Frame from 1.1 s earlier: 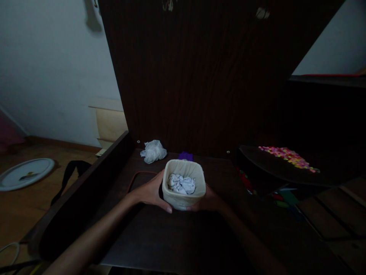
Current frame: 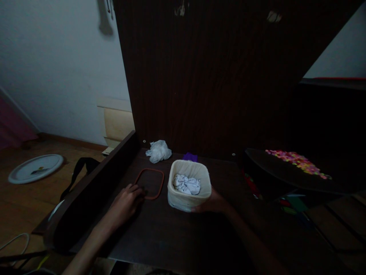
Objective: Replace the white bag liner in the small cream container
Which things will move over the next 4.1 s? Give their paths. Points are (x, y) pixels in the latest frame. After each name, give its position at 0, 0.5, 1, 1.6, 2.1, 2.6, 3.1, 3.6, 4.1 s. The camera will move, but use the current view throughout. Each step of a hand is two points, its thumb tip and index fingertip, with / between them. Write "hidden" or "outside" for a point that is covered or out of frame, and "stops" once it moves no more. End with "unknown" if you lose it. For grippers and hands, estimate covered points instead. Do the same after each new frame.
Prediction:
small cream container with white liner: (189, 186) (188, 187) (188, 187) (188, 188) (188, 188) (188, 200) (186, 203) (187, 200) (187, 193)
brown square rim ring: (149, 184) (163, 157) (193, 181) stops
left hand: (141, 196)/(145, 199) (145, 173)/(151, 173) (174, 190)/(177, 181) (180, 195)/(183, 175) (180, 197)/(191, 163) (209, 203)/(212, 163) (209, 205)/(210, 169) (209, 201)/(211, 169) (207, 182)/(202, 157)
right hand: (194, 214)/(188, 180) (193, 214)/(187, 179) (193, 214)/(186, 175) (192, 215)/(188, 176) (192, 214)/(189, 173) (192, 213)/(195, 169) (191, 213)/(192, 172) (193, 215)/(193, 173) (192, 215)/(190, 176)

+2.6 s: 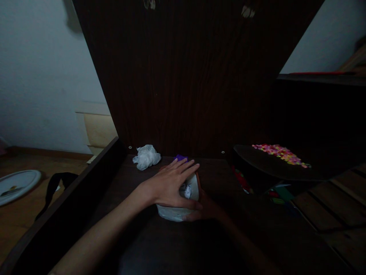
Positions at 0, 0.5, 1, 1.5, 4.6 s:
small cream container with white liner: (179, 208) (177, 212) (178, 208) (178, 199) (192, 196)
brown square rim ring: (180, 187) (179, 186) (179, 188) (178, 187) (195, 187)
left hand: (200, 211)/(201, 166) (200, 214)/(199, 173) (199, 209)/(200, 172) (196, 189)/(190, 160) (189, 221)/(180, 173)
right hand: (184, 221)/(184, 173) (184, 222)/(181, 176) (185, 223)/(182, 178) (184, 224)/(181, 181) (211, 192)/(200, 183)

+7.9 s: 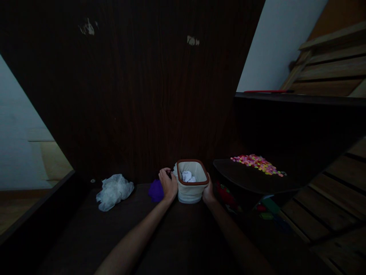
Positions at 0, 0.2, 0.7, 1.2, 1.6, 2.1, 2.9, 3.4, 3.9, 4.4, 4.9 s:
left hand: (171, 173)/(170, 171) (164, 175)/(165, 172) (176, 207)/(178, 194) (160, 215)/(163, 202) (140, 208)/(143, 200) unknown
right hand: (206, 174)/(201, 173) (210, 179)/(206, 176) (190, 199)/(197, 185) (185, 200)/(197, 185) (195, 196)/(202, 179) (204, 174)/(201, 166) (201, 178)/(197, 167) (201, 179)/(195, 170) (200, 177)/(200, 167) (203, 174)/(201, 167) (200, 197)/(201, 184)

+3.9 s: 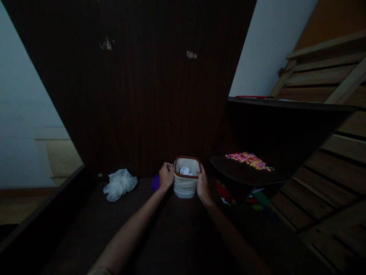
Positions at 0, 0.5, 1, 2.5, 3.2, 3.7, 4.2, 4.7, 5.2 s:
left hand: (173, 164)/(171, 162) (165, 176)/(166, 174) (134, 195)/(136, 190) (139, 242)/(147, 217) stops
right hand: (198, 172)/(198, 163) (200, 168)/(199, 163) (198, 185)/(199, 175) (155, 241)/(149, 220) stops

